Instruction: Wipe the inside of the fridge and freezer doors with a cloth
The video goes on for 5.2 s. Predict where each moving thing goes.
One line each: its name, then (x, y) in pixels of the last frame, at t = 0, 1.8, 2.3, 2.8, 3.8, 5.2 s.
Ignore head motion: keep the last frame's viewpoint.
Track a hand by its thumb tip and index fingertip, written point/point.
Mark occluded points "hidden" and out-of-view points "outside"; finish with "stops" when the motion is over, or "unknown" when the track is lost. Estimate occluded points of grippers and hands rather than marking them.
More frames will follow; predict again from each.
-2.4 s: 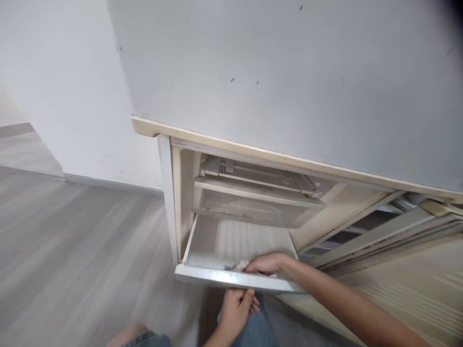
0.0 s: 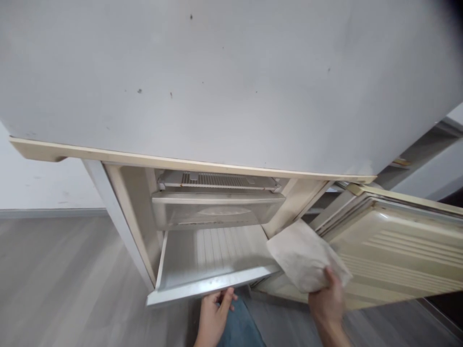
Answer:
white cleaning cloth: (307, 256) (209, 243) (205, 248) (218, 244) (169, 259) (254, 261)
white plastic freezer drawer: (213, 262) (215, 237) stops
left hand: (233, 285)/(237, 298) (219, 310)/(222, 311) (212, 305)/(214, 302) (215, 303)/(217, 302) (210, 306)/(209, 302) (200, 256)/(200, 255)
right hand: (314, 277)/(318, 265) (191, 255)/(194, 238) (205, 264)/(198, 249) (210, 258)/(207, 243) (174, 274)/(169, 269) (264, 259)/(260, 253)

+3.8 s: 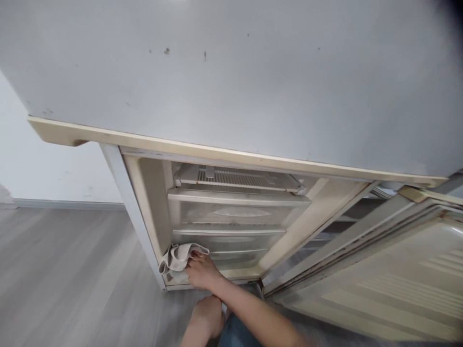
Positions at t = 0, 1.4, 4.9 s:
white cleaning cloth: (181, 257) (271, 268) hidden
white plastic freezer drawer: (223, 261) (223, 261) (218, 275)
left hand: (223, 313)/(221, 308) (213, 257)/(213, 256) (231, 305)/(225, 303)
right hand: (185, 274)/(181, 268) (283, 268)/(277, 260) unknown

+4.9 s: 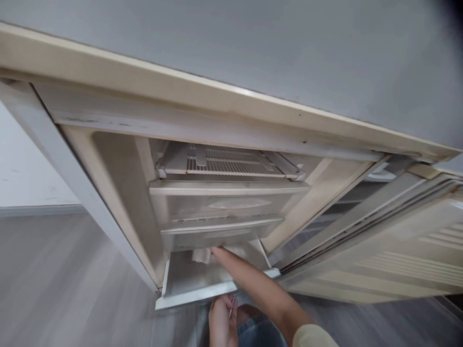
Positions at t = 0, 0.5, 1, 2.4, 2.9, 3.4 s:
white cleaning cloth: hidden hidden (178, 266) (189, 285) (248, 271) (243, 269)

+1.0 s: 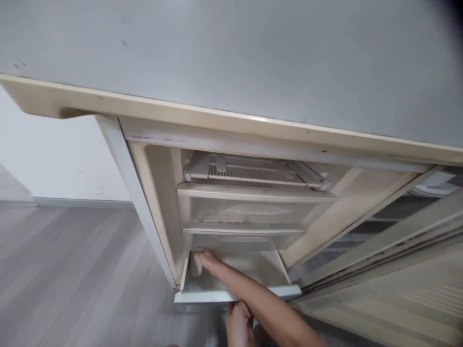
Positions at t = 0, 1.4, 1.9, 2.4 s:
white cleaning cloth: (195, 264) (205, 284) (264, 281) (259, 278)
left hand: (247, 313)/(240, 312) (245, 302)/(239, 302) (248, 302)/(241, 302) unknown
right hand: (195, 251)/(191, 257) (216, 296)/(214, 294) (267, 288)/(266, 284) (267, 276)/(262, 280)

